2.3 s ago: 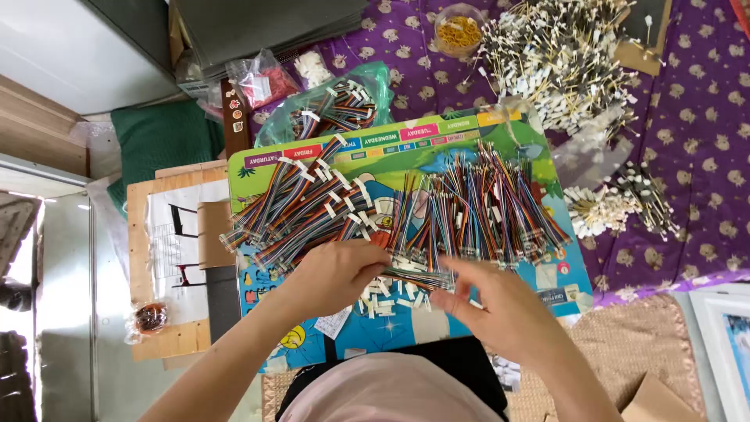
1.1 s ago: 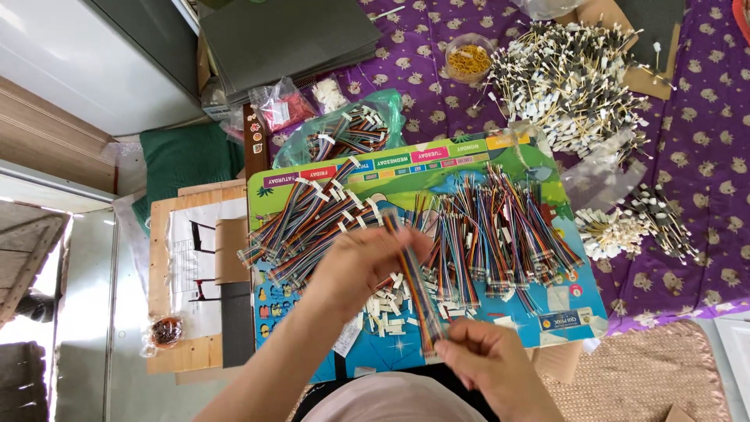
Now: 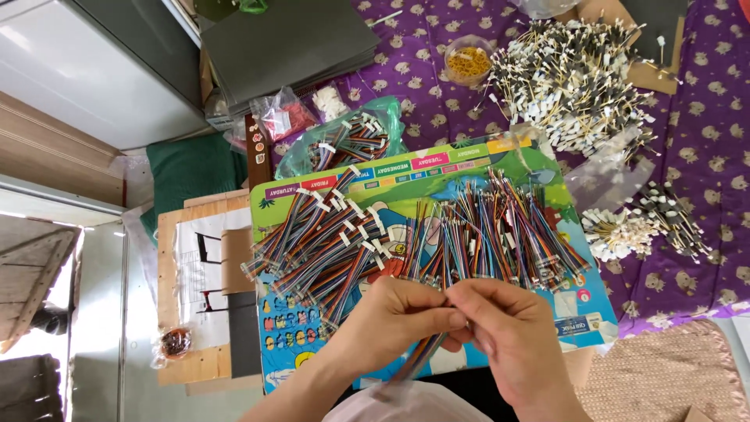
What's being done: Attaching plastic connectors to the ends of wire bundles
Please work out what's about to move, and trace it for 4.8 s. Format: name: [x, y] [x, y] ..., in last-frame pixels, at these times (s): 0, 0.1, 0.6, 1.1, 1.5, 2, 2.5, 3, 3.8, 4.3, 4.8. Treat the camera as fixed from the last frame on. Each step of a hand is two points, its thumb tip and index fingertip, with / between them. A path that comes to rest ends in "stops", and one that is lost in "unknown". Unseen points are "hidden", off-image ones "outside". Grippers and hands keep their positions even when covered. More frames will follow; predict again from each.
multicolored wire bundle: [421, 352] [405, 351] [410, 360] [392, 351] [400, 369] [381, 370] [387, 370] [383, 360] [395, 349] [409, 326] [352, 283]
small white plastic connector: hidden hidden hidden [480, 341] [470, 342] [458, 344] [461, 349] [460, 349] [449, 336] [443, 326] [370, 244]
left hand: [461, 318]/[465, 328] [456, 312]/[460, 322] [455, 321]/[464, 332] [437, 315]/[444, 326] [448, 348]/[456, 359] [440, 360]/[442, 369] [447, 362]/[444, 373] [446, 358]/[444, 367] [434, 339]/[427, 362] [426, 334]/[404, 347] [363, 250]/[364, 251]
right hand: [456, 295]/[448, 291] [465, 292]/[453, 291] [465, 298]/[459, 308] [473, 313]/[465, 273] [462, 322]/[446, 316] [463, 342]/[454, 337] [464, 346]/[455, 341] [461, 349]/[453, 342] [447, 344]/[446, 337] [444, 332]/[445, 321] [492, 299]/[491, 299]

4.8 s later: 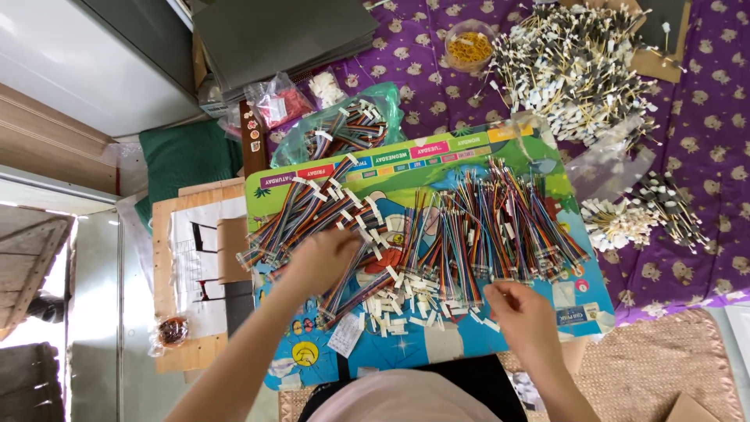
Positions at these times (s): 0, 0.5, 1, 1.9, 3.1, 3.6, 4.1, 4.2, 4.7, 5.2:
multicolored wire bundle: [461, 260] [455, 265] [439, 268] [414, 286] [397, 354] [392, 352] [388, 345] [388, 347] [390, 369] [382, 363]
small white plastic connector: hidden hidden hidden hidden hidden hidden [470, 306] [467, 303] [455, 318] [444, 334]
left hand: [358, 241]/[359, 242] [437, 295]/[442, 295] [456, 294]/[446, 306] [419, 241]/[432, 257] [448, 310]/[447, 323] [450, 302]/[452, 318] [437, 300]/[446, 307] [439, 312]/[444, 324] [445, 343]/[456, 350] [442, 352]/[442, 366]
right hand: [488, 291]/[487, 291] [472, 299]/[467, 304] [466, 302]/[451, 305] [437, 344]/[417, 353] [454, 279]/[439, 296] [454, 284]/[440, 286] [458, 314]/[459, 261] [462, 313]/[465, 261] [446, 323]/[439, 320] [446, 351]/[431, 336]

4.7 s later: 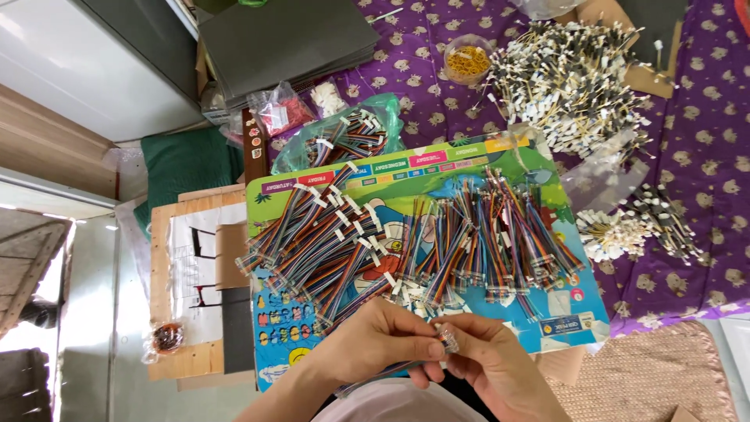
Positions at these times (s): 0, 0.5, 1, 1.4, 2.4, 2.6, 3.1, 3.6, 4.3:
multicolored wire bundle: [388, 372] [379, 366] [371, 360] [368, 358] [391, 352] [428, 327] [424, 327] [411, 341] [407, 329]
small white plastic connector: [453, 326] [441, 341] [452, 348] [448, 348] [441, 344] [445, 328] [441, 327] [431, 340] [428, 326]
left hand: [443, 349]/[453, 356] [439, 357]/[439, 372] [435, 360]/[432, 374] [434, 357]/[431, 372] [431, 351]/[419, 365] [441, 339]/[423, 357] [432, 334]/[406, 357] [420, 344]/[408, 370] [412, 331]/[390, 341]
right hand: [444, 331]/[437, 327] [444, 358]/[429, 343] [457, 356]/[443, 341] [453, 354]/[443, 343] [438, 350]/[436, 341] [447, 336]/[446, 327] [441, 337]/[442, 326] [430, 348]/[430, 338] [428, 334]/[428, 322]

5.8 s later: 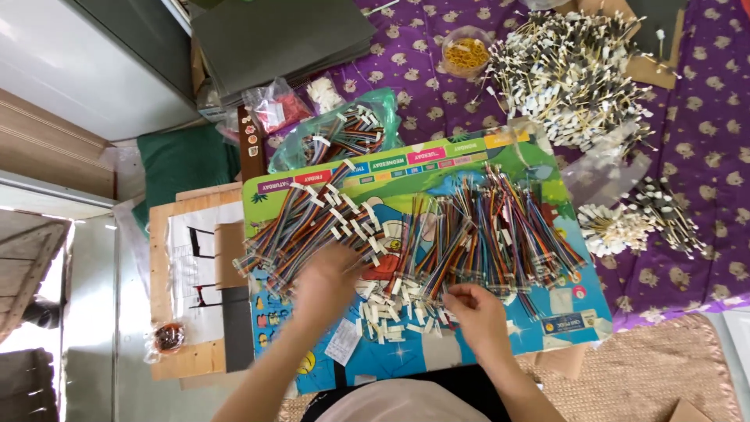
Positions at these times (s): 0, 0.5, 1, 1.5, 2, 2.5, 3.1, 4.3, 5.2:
multicolored wire bundle: [445, 259] [445, 259] [445, 259] [445, 259] [445, 259] [445, 259] [445, 259] [445, 235] [457, 252]
handful of white plastic connectors: [410, 307] [410, 307] [410, 307] [410, 307] [442, 318] [432, 315] [436, 317] [482, 311] hidden
left hand: [359, 265]/[359, 255] [416, 279]/[410, 272] [408, 327]/[406, 294] [427, 341]/[421, 288] [426, 361]/[421, 289] [428, 338]/[422, 295] [419, 329]/[419, 302] [425, 261]/[411, 247] [446, 298]/[454, 281]
right hand: [445, 297]/[445, 294] [424, 319]/[424, 314] [428, 293]/[432, 289] [474, 283]/[468, 253] [433, 354]/[442, 298] [432, 333]/[431, 289] [434, 324]/[427, 305] [466, 286]/[448, 287] [448, 280]/[451, 308]

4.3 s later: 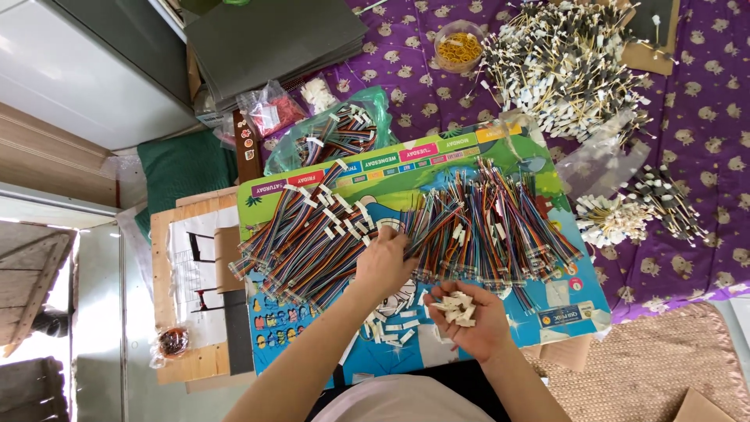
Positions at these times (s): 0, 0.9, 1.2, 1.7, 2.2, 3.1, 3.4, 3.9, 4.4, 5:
multicolored wire bundle: [429, 233] [426, 253] [424, 263] [411, 275] [407, 290] [380, 361] [381, 366] [377, 362] [371, 373] [357, 381]
handful of white plastic connectors: [456, 308] [451, 323] [442, 360] [421, 379] [420, 390] hidden hidden hidden hidden hidden
left hand: [420, 259]/[405, 246] [433, 296]/[441, 280] [430, 312]/[436, 325] [422, 270]/[436, 280] [411, 248]/[423, 268] [426, 315]/[437, 320] [425, 321]/[434, 327] [424, 319]/[431, 325] [424, 322]/[422, 340] [409, 344]/[417, 351]
right hand: [462, 284]/[444, 285] [439, 278]/[442, 306] [423, 322]/[429, 338] [414, 335]/[404, 342] [414, 350]/[405, 361] [440, 289]/[420, 295] [436, 294]/[420, 303] [433, 294]/[423, 320] [424, 300]/[417, 310] [437, 306]/[432, 298]

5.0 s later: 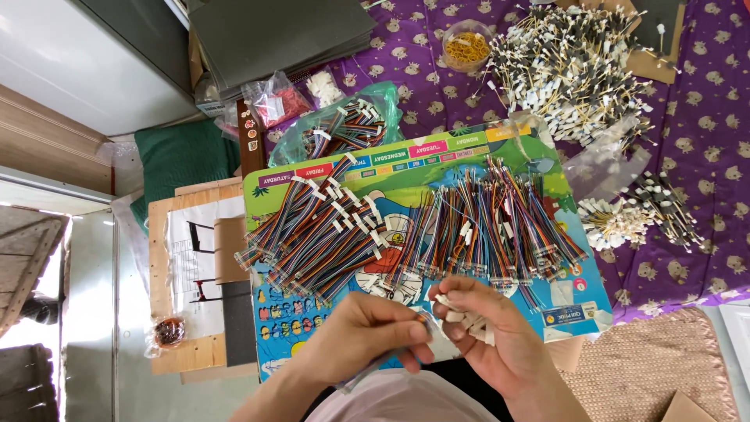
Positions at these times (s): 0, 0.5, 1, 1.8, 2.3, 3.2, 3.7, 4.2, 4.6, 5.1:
multicolored wire bundle: [370, 368] [368, 354] [384, 362] [362, 347] stops
handful of white plastic connectors: [469, 321] [460, 313] [469, 333] [478, 336] [479, 334] [478, 336] [477, 340] [474, 339] [474, 332] [470, 332]
small white plastic connector: hidden hidden [427, 329] [438, 338] [439, 336] [438, 340] [438, 342] [435, 344] [430, 335] [429, 330]
left hand: [424, 333]/[431, 341] [424, 323]/[432, 334] [430, 357]/[430, 370] [421, 345]/[420, 359] [423, 347]/[416, 360] [423, 350]/[414, 365] [421, 351]/[412, 365] [419, 352]/[408, 368] [419, 352]/[405, 362] [421, 346]/[404, 359]
right hand: [448, 297]/[443, 289] [439, 329]/[437, 302] [434, 333]/[428, 327] [443, 338]/[437, 329] [444, 337]/[445, 324] [443, 341]/[443, 330] [445, 345]/[444, 332] [438, 343]/[435, 334] [432, 337]/[437, 335] [428, 335]/[432, 331]

